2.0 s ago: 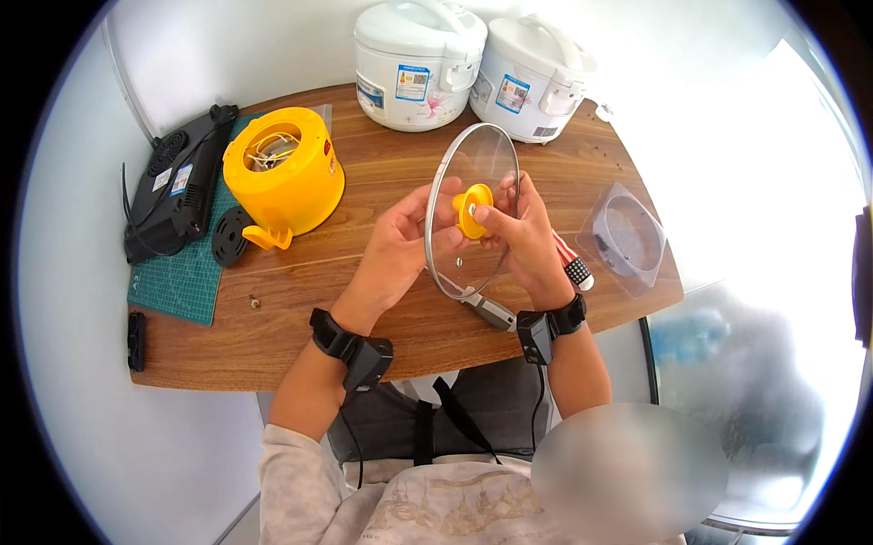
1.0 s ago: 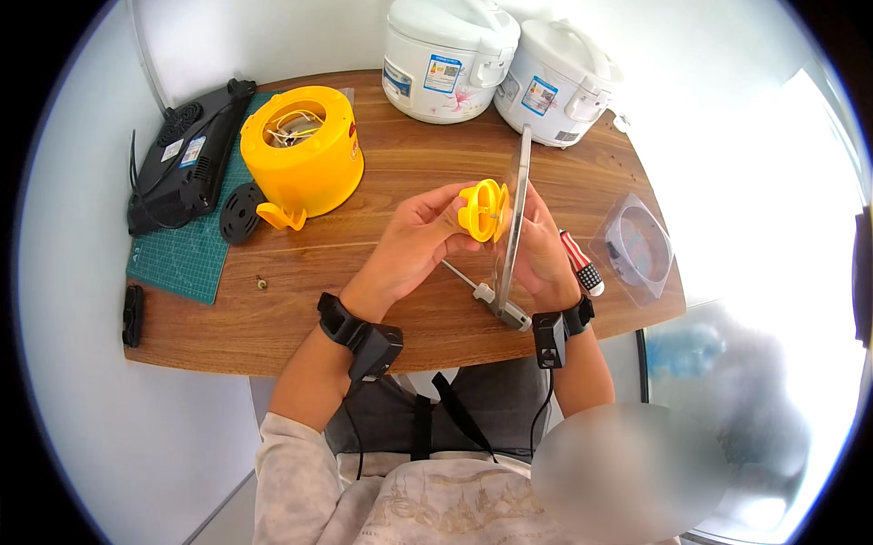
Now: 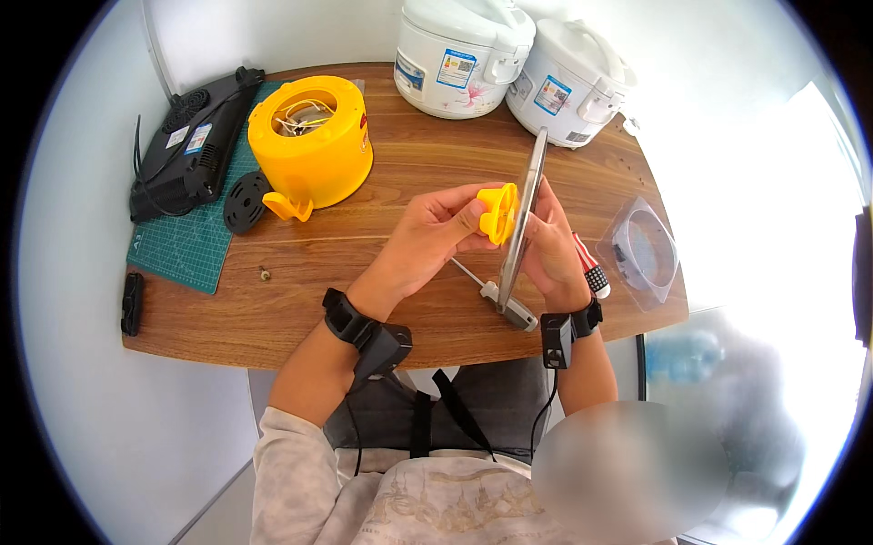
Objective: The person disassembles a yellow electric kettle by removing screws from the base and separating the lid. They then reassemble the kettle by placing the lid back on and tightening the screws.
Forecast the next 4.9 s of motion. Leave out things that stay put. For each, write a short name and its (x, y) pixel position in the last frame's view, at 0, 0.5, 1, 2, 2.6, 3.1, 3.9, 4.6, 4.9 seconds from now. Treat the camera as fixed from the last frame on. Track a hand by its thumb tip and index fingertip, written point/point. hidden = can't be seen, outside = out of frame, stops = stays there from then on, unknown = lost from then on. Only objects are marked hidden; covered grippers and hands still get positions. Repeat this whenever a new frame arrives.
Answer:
round glass lid: (522, 221) (498, 210) (496, 211) (498, 212) (503, 213) (509, 213) (504, 214) (497, 219) (492, 220)
yellow lid knob: (498, 214) (491, 207) (496, 209) (495, 211) (497, 211) (501, 208) (496, 211) (484, 217) (478, 212)
left hand: (480, 201)/(499, 184) (455, 175)/(488, 177) (470, 218)/(495, 182) (472, 218)/(492, 185) (474, 236)/(497, 187) (477, 257)/(505, 185) (483, 255)/(501, 185) (478, 248)/(488, 194) (479, 240)/(484, 192)
right hand: (508, 209)/(523, 191) (498, 207)/(537, 192) (498, 209)/(543, 194) (512, 220)/(520, 204) (510, 225)/(514, 215) (512, 220)/(515, 211) (510, 226)/(510, 215) (502, 228)/(503, 216) (494, 225)/(496, 215)

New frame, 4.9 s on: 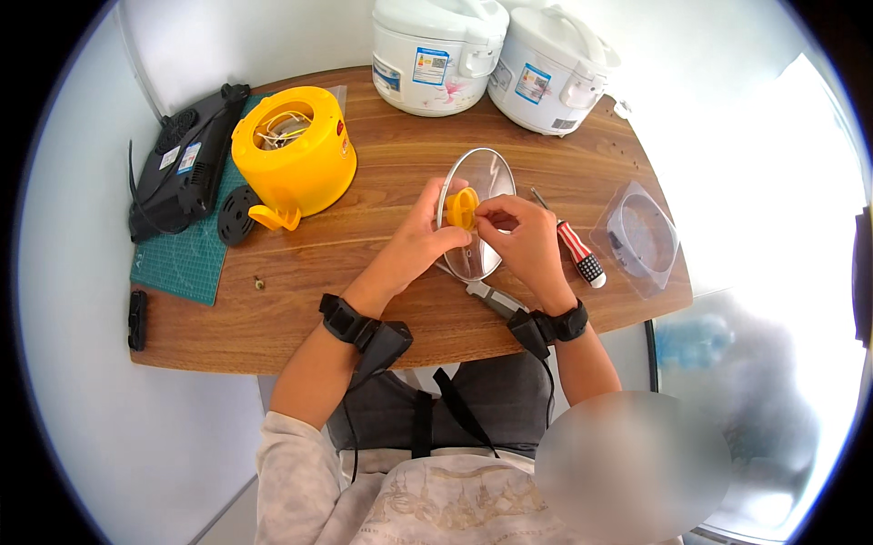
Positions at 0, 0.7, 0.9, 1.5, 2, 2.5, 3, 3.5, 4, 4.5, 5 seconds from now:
round glass lid: (476, 215) (464, 221) (461, 219) (464, 209) (462, 214) (463, 216) (462, 220) (455, 210) stops
yellow lid knob: (461, 208) (451, 225) (448, 220) (453, 208) (462, 213) (469, 215) (466, 218) (454, 208) stops
left hand: (463, 237)/(467, 188) (449, 240)/(457, 217) (442, 227)/(452, 204) (432, 211)/(450, 190) (438, 208)/(459, 196) (409, 180)/(461, 191) (411, 177)/(463, 193) (403, 175)/(456, 183) stops
right hand: (479, 221)/(480, 210) (477, 224)/(474, 218) (478, 221)/(475, 213) (505, 190)/(498, 180) (503, 194)/(498, 184) (503, 196)/(499, 185) (501, 199)/(503, 182) (464, 212)/(460, 205) (470, 211)/(469, 204) (471, 212)/(470, 207) (490, 191)/(490, 177)

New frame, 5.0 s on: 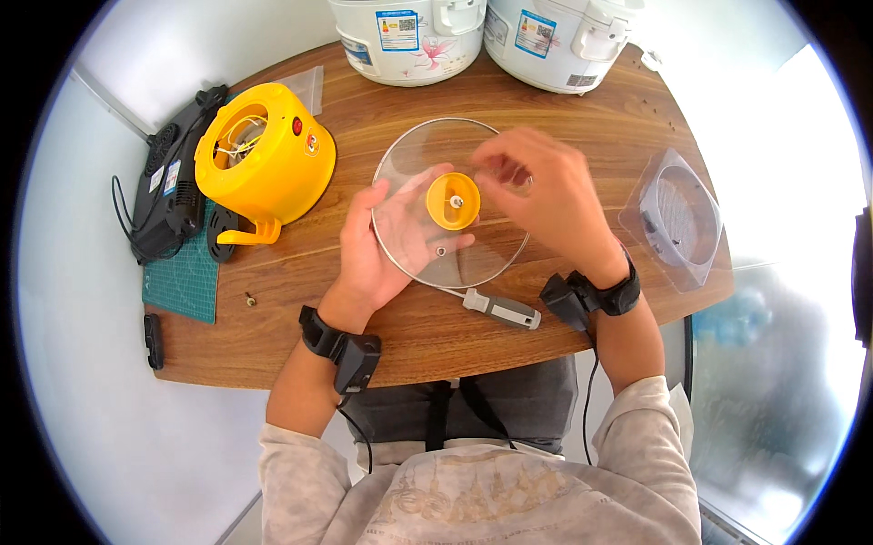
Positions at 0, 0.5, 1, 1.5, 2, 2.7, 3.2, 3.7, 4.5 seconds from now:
left hand: (378, 171)/(452, 168) (377, 172)/(450, 167) (380, 171)/(452, 166) (375, 172)/(450, 166) (359, 170)/(444, 162) (371, 170)/(453, 167) stops
right hand: (486, 177)/(485, 160) (469, 208)/(469, 197) (465, 212)/(468, 202) (471, 203)/(468, 190) (471, 198)/(468, 177) (464, 211)/(461, 196) (467, 211)/(471, 202) (466, 215)/(479, 207) (469, 217)/(477, 208)

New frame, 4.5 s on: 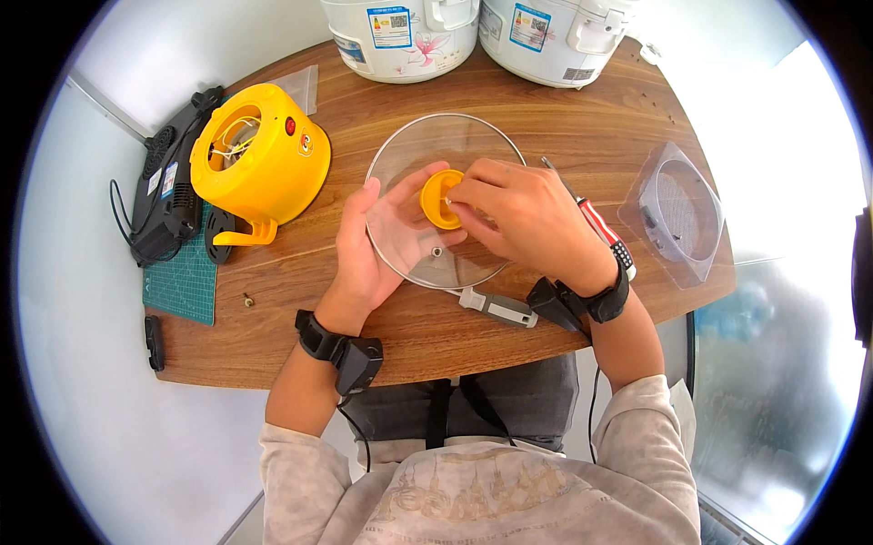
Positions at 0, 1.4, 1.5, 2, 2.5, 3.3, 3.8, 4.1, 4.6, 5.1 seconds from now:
round glass lid: (447, 200) (445, 202) (445, 202) (444, 200) (440, 199) (437, 184) (476, 225) (481, 234) stops
yellow lid knob: (443, 199) (442, 199) (442, 199) (441, 199) (442, 197) (435, 183) (476, 225) (480, 232) stops
gray-handled screwdriver: (476, 300) (476, 300) (476, 300) (476, 300) (476, 300) (498, 322) (593, 310) (574, 296) (568, 294) (567, 293)
lid screw with white washer: (449, 200) (447, 200) (447, 201) (446, 199) (445, 197) (437, 181) (479, 223) (483, 232) stops
left hand: (368, 171)/(446, 165) (361, 166)/(445, 168) (361, 167)/(445, 167) (359, 166)/(444, 166) (357, 163)/(442, 164) (355, 151)/(436, 151) (412, 170)/(484, 191) (423, 177)/(490, 199) stops
right hand: (463, 215)/(471, 205) (462, 212)/(467, 203) (461, 211)/(469, 202) (460, 210)/(466, 197) (464, 198)/(470, 189) (518, 342)/(528, 313) (612, 338)/(622, 311) (595, 322)/(599, 300) (592, 321)/(596, 297) unknown

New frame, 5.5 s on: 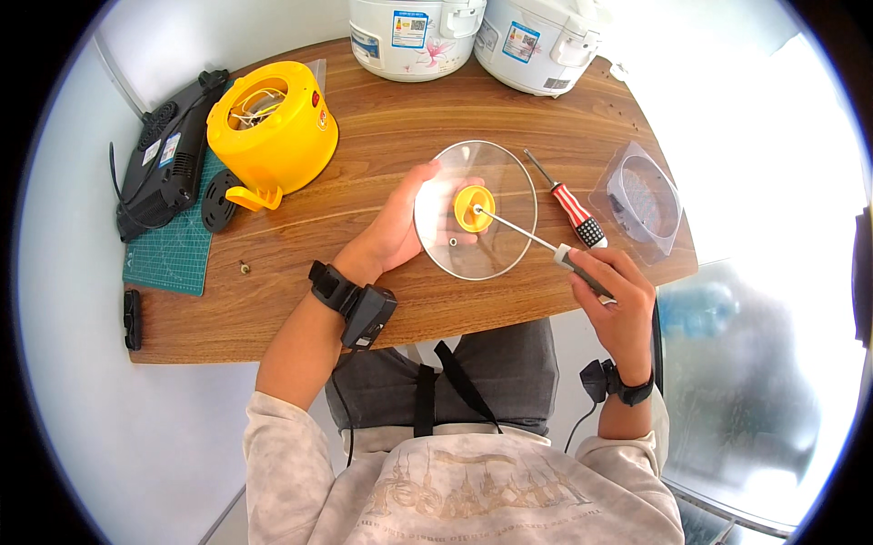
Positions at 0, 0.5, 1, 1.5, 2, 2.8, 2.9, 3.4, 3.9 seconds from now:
round glass lid: (476, 210) (476, 205) (469, 180) (475, 185) (482, 187) (465, 185) (459, 179) (459, 175) (474, 194)
yellow lid knob: (473, 208) (473, 205) (463, 179) (469, 184) (474, 183) (462, 183) (456, 178) (456, 174) (472, 192)
gray-handled screwdriver: (554, 249) (550, 246) (530, 254) (532, 259) (536, 268) (567, 246) (576, 237) (536, 224) hidden
lid screw with white washer: (477, 208) (478, 204) (470, 180) (477, 185) (482, 185) (466, 184) (459, 178) (460, 173) (476, 193)
left hand: (435, 156)/(481, 183) (433, 158)/(480, 178) (435, 175)/(463, 151) (445, 217)/(472, 158) (449, 220)/(476, 158) (429, 200)/(460, 162) (423, 195)/(457, 159) (417, 189)/(456, 155) (437, 207)/(475, 167)
right hand: (577, 280)/(575, 254) (576, 274)/(572, 251) (540, 284)/(550, 270) (539, 288)/(553, 277) (550, 284)/(557, 279) (570, 268)/(580, 254) (575, 260)/(588, 246) (542, 245)/(554, 228) (503, 200)/(502, 184)

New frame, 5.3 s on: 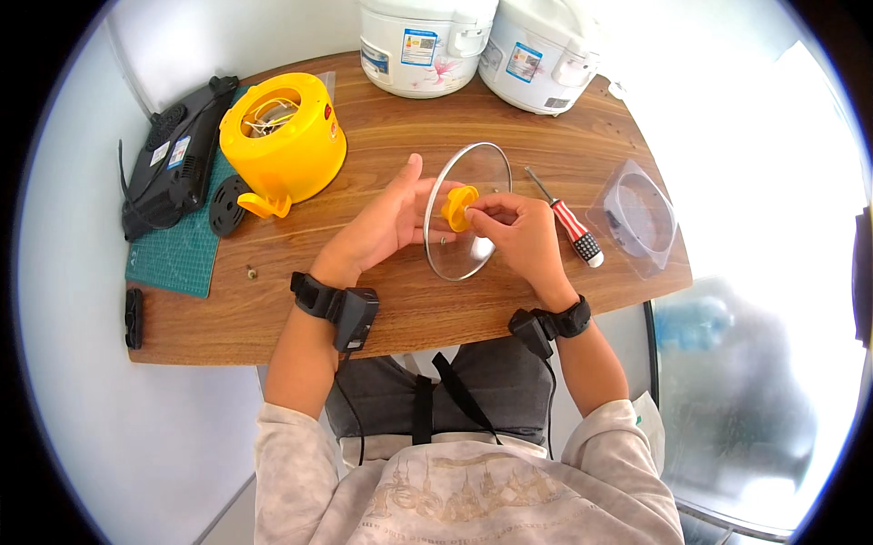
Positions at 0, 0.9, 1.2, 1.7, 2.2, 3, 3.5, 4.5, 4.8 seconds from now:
round glass lid: (468, 211) (466, 194) (461, 193) (457, 193) (460, 193) (459, 189) (460, 188) (459, 193) (446, 281)
yellow lid knob: (460, 208) (448, 185) (447, 187) (446, 189) (447, 189) (451, 184) (455, 183) (459, 192) (446, 280)
gray-handled screwdriver: (546, 272) (546, 272) (546, 272) (546, 272) (546, 272) (546, 272) (546, 272) (570, 259) (548, 320)
lid screw with white washer: (467, 210) hidden hidden (453, 194) (457, 193) (457, 189) (458, 189) (462, 192) (448, 280)
left hand: (426, 162)/(467, 189) (444, 183)/(457, 166) (440, 184)/(450, 171) (438, 183)/(449, 170) (440, 184)/(451, 171) (435, 176)/(450, 165) (435, 207)/(453, 164) (426, 194)/(441, 169) (411, 277)/(428, 245)
right hand: (472, 212)/(471, 208) (461, 199)/(461, 191) (459, 198)/(458, 190) (460, 198)/(456, 189) (458, 194)/(458, 196) (462, 191)/(452, 202) (459, 201)/(465, 198) (559, 283)/(564, 267) (550, 344)/(551, 320)

